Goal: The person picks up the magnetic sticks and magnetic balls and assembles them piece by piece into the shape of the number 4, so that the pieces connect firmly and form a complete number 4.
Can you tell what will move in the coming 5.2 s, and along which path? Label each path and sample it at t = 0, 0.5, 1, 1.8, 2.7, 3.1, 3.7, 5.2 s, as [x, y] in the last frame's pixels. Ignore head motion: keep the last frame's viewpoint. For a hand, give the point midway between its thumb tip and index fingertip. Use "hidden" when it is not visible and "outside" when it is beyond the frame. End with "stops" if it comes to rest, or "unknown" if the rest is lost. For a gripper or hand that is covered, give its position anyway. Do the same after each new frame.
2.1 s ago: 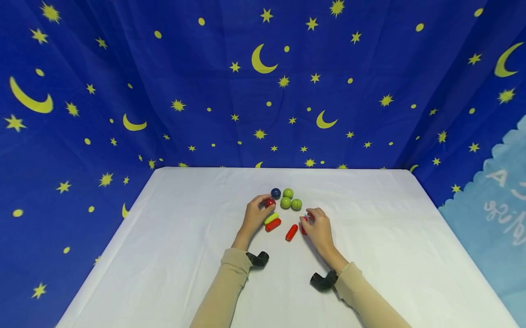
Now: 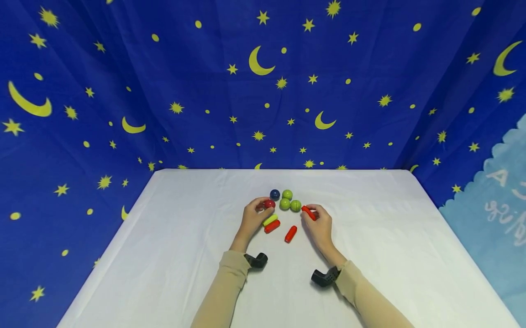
red magnetic stick: [309, 213] [304, 209] [298, 208] [292, 211] [289, 209] [284, 207] stops
right hand: [303, 210] [297, 206] [291, 206] [285, 210] [287, 209] [291, 206] stops

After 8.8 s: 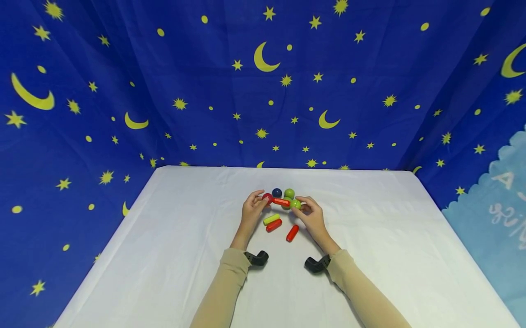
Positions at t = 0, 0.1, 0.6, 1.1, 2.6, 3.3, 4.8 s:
red magnetic stick: [281, 202] [281, 202] [278, 201] [275, 202] [272, 206] [272, 207] [266, 205]
green magnetic ball: [296, 205] [295, 205] [291, 206] [286, 208] [276, 217] [275, 218] [269, 217]
right hand: [292, 203] [292, 204] [290, 206] [285, 210] [274, 218] [273, 220] [272, 215]

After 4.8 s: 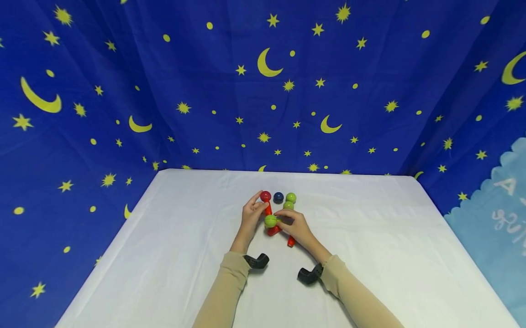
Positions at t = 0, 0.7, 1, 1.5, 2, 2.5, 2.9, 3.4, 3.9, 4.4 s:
yellow-green magnetic stick: hidden [278, 223] [279, 224] [279, 225] [279, 225] [279, 222] [280, 218] [284, 213] stops
right hand: [274, 219] [274, 223] [275, 224] [274, 224] [273, 224] [273, 222] [278, 217] [283, 212] stops

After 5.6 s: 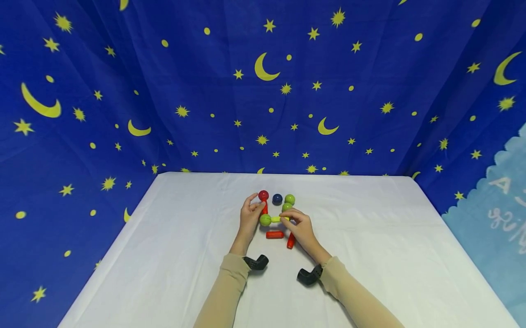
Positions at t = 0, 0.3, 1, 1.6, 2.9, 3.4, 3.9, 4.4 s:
right hand: [278, 218] [277, 220] [276, 220] [290, 208] [284, 210] stops

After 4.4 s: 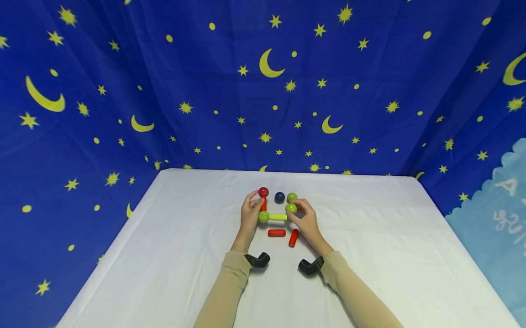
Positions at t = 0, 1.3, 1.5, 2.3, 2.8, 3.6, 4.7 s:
green magnetic ball: [291, 209] [291, 213] [291, 213] [288, 214] stops
right hand: [287, 207] [286, 211] [286, 211] [283, 213] [281, 215] [289, 220] [288, 238]

